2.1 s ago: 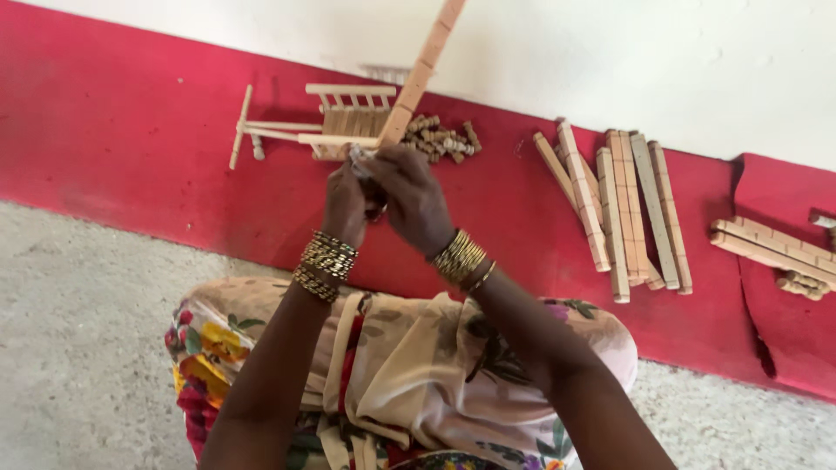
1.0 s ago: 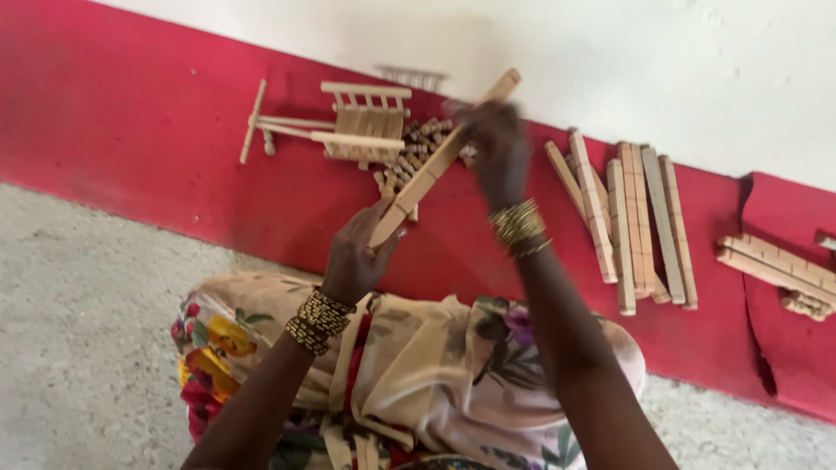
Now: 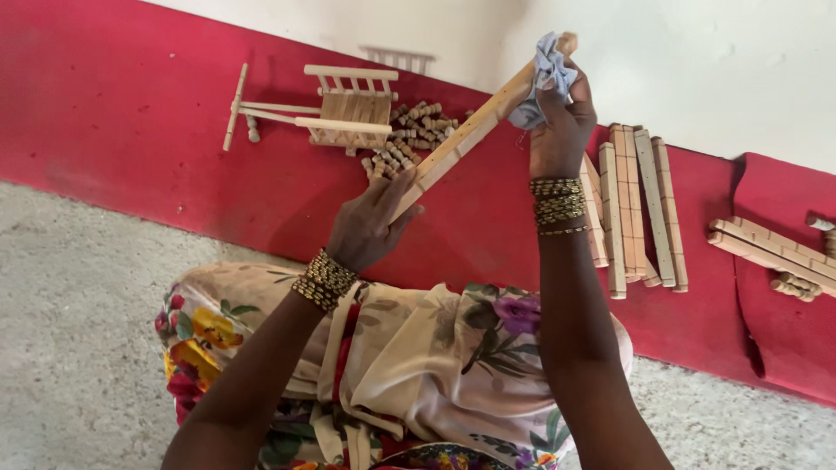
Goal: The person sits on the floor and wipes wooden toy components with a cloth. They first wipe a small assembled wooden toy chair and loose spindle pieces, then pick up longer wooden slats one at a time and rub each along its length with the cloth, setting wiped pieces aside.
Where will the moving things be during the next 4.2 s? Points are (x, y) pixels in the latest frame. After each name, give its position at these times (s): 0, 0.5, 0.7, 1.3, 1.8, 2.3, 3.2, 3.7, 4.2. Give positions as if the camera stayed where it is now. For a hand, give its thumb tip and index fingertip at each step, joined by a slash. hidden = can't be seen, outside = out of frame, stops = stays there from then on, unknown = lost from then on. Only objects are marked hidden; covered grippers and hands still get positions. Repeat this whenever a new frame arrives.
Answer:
light blue cloth: (546, 78) (516, 90) (527, 88) (400, 131) (408, 125) (484, 104) (569, 74) (483, 108) (385, 148)
tan grooved wooden slat with holes: (475, 129) (476, 119) (481, 117) (428, 101) (448, 102) (465, 146) (462, 147) (508, 96) (445, 92)
left hand: (419, 208)/(408, 165) (420, 195)/(407, 164) (397, 173)/(415, 182) (361, 170)/(385, 185) (386, 154)/(403, 183) (405, 186)/(409, 188) (382, 186)/(400, 196) (399, 136)/(417, 152) (387, 149)/(407, 156)
right hand: (548, 79)/(558, 56) (519, 91)/(516, 71) (528, 92)/(532, 62) (412, 134)/(402, 129) (427, 140)/(423, 134) (492, 95)/(483, 86) (572, 79)/(569, 64) (414, 153)/(413, 138) (406, 150)/(397, 140)

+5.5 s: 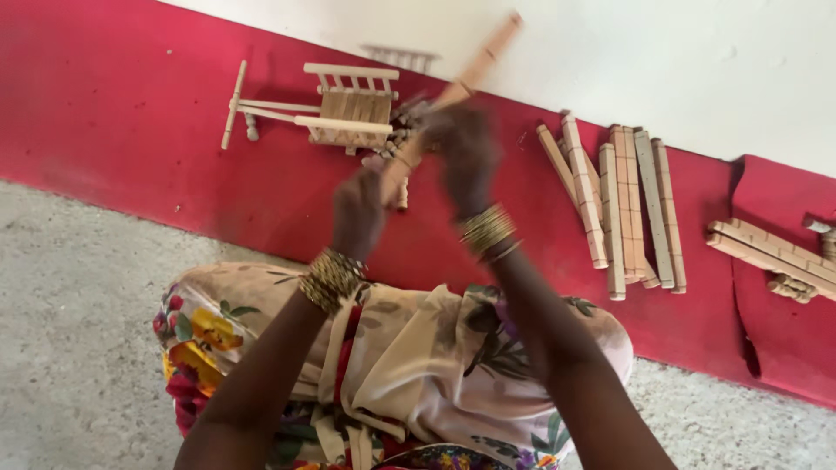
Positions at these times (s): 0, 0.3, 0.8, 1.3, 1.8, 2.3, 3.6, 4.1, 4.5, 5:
light blue cloth: (418, 117) (403, 131) (549, 92) (416, 117) (541, 85) (401, 129) (382, 149) (515, 90) (410, 118) (568, 84)
tan grooved wooden slat with holes: (447, 110) (437, 98) (471, 136) (456, 92) (449, 164) (437, 97) (413, 96) (461, 142) (436, 102) (465, 138)
left hand: (387, 174)/(383, 163) (376, 174)/(373, 161) (404, 186)/(406, 168) (393, 139)/(415, 172) (372, 212)/(380, 223) (365, 145)/(397, 168) (354, 143)/(385, 173) (381, 198)/(389, 212) (353, 169)/(377, 188) (376, 196)/(394, 212)
right hand: (452, 123)/(445, 120) (412, 138)/(399, 131) (551, 90)/(561, 73) (425, 133)/(426, 132) (536, 72)/(528, 61) (419, 130)/(412, 120) (396, 156)/(388, 140) (509, 93)/(510, 84) (418, 118)/(419, 115) (556, 82)/(567, 62)

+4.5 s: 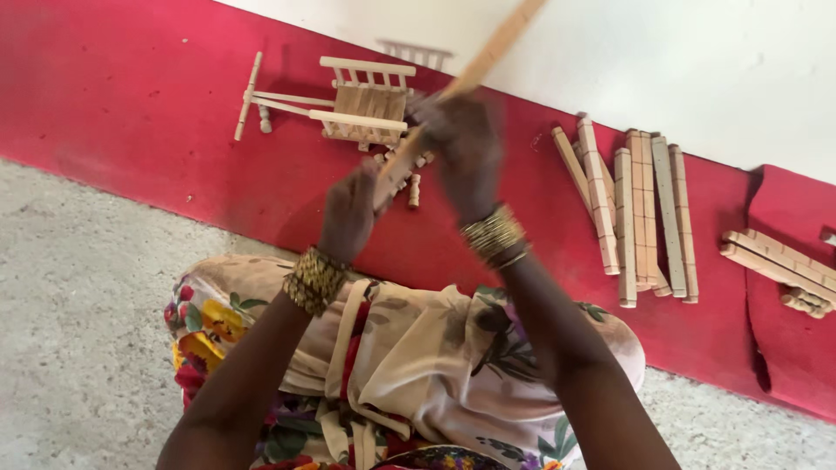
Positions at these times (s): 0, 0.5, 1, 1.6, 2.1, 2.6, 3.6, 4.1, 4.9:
light blue cloth: (426, 115) (587, 86) (386, 155) (475, 111) (549, 85) (598, 83) (448, 108) (538, 73) (466, 94)
tan grooved wooden slat with holes: (452, 99) (480, 137) (424, 84) (465, 129) (486, 132) (509, 124) (470, 111) (452, 146) (463, 114)
left hand: (365, 165)/(388, 185) (388, 193)/(406, 210) (365, 139)/(395, 165) (403, 192)/(399, 192) (409, 188)/(416, 188) (425, 184)/(434, 206) (396, 173)/(403, 175) (391, 207)/(385, 204) (387, 152)/(412, 177)
right hand: (434, 116)/(435, 112) (574, 83)/(587, 63) (397, 155)/(391, 142) (486, 105)/(488, 101) (556, 71)/(566, 66) (594, 70)/(613, 46) (459, 121)/(451, 107) (530, 72)/(535, 60) (469, 108)/(460, 103)

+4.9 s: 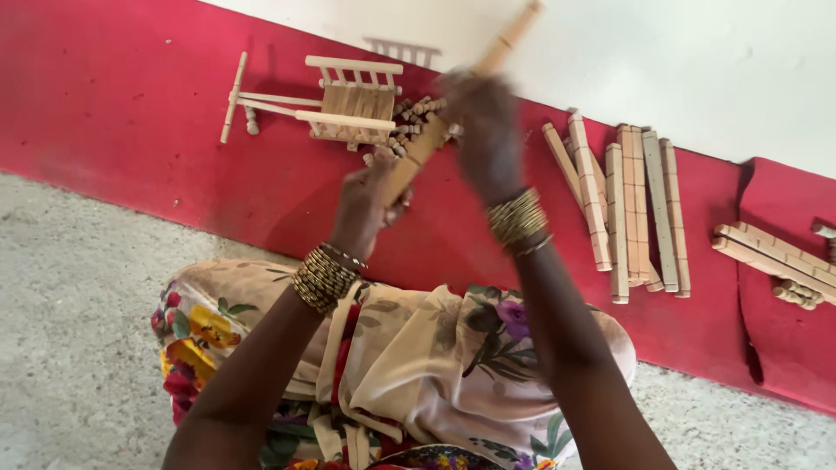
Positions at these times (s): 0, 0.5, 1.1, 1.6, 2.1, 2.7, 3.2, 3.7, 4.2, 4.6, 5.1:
light blue cloth: (455, 91) (532, 72) (407, 123) (553, 101) (432, 113) (560, 81) (417, 103) (549, 89) (376, 145) (520, 89) (365, 144)
tan grooved wooden slat with holes: (452, 112) (462, 145) (439, 93) (470, 139) (454, 104) (464, 164) (440, 100) (459, 143) (424, 92) (452, 155) (419, 95)
left hand: (376, 151)/(402, 177) (382, 201)/(401, 216) (357, 150)/(386, 165) (378, 191)/(392, 182) (378, 157)/(405, 186) (384, 215)/(390, 237) (377, 174)/(382, 171) (390, 192)/(401, 201) (360, 136)/(383, 169) (384, 202)/(399, 218) (341, 153)/(376, 179)
right hand: (458, 106)/(448, 101) (524, 61)/(517, 64) (432, 128)/(413, 129) (567, 78)/(565, 59) (447, 128)/(436, 113) (555, 68)/(551, 74) (436, 108)/(426, 110) (552, 72)/(557, 69) (380, 156)/(379, 154) (508, 77)/(499, 85) (375, 157)/(373, 156)

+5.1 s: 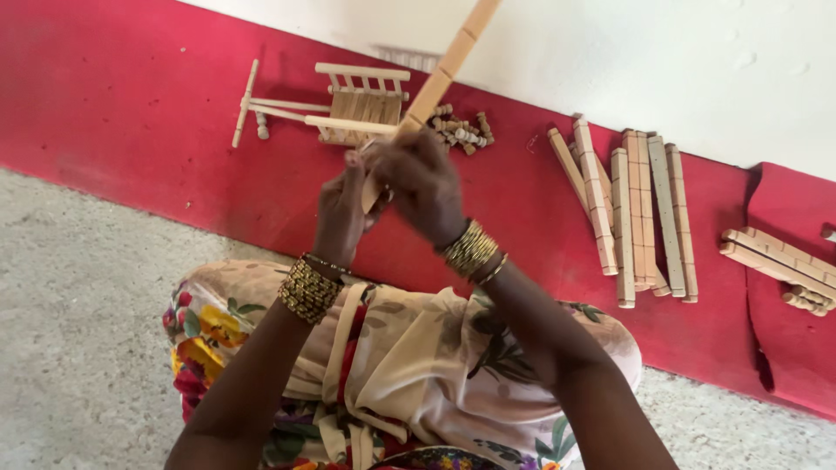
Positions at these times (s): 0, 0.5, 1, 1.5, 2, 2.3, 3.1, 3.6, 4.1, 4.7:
light blue cloth: (372, 149) (473, 100) (588, 81) (514, 93) (465, 99) (463, 76) (437, 102) (527, 90) (430, 107) (416, 120)
tan grooved wooden slat with holes: (426, 101) (461, 124) (490, 147) (480, 91) (444, 85) (478, 116) (414, 101) (486, 103) (452, 74) (446, 83)
left hand: (349, 157)/(383, 183) (385, 173)/(403, 201) (415, 185)/(427, 199) (409, 158)/(418, 168) (449, 60)/(446, 31) (441, 72)/(447, 59) (347, 82)/(363, 66) (368, 97)/(425, 93) (423, 100)/(440, 125) (403, 122)/(425, 150)
right hand: (382, 162)/(380, 161) (481, 102)/(476, 108) (584, 63)/(578, 66) (508, 79)/(524, 71) (467, 92)/(477, 66) (475, 91)/(479, 68) (439, 120)/(444, 83) (524, 90)/(513, 74) (435, 113)/(431, 97) (440, 128)/(438, 105)

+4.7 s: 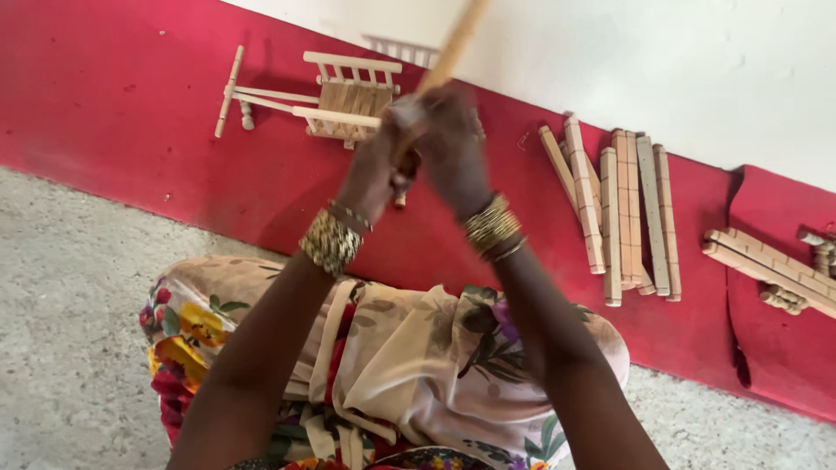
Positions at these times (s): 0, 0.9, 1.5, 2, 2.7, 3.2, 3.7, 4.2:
light blue cloth: (408, 114) (417, 99) (523, 71) (435, 84) (417, 99) (477, 123) (508, 147) (562, 180)
tan grooved wooden slat with holes: (439, 77) (445, 82) (493, 103) (433, 110) (428, 124) (442, 156) (376, 157) (376, 154)
pale pinkish grooved wooden slat: (584, 193) (584, 193) (584, 193) (584, 193) (584, 193) (584, 193) (584, 193) (556, 171)
left hand: (394, 115)/(416, 145) (394, 143)/(408, 162) (460, 152)/(459, 154) (431, 78)/(455, 113) (408, 120)/(428, 158) (442, 173)/(442, 192) (373, 181)/(359, 174) (371, 193)/(351, 161)
right hand: (433, 123)/(431, 99) (430, 112)/(420, 105) (531, 65)/(532, 46) (456, 95)/(445, 82) (446, 106)/(429, 99) (466, 115)/(465, 120) (499, 144)/(510, 132) (555, 182)/(569, 189)

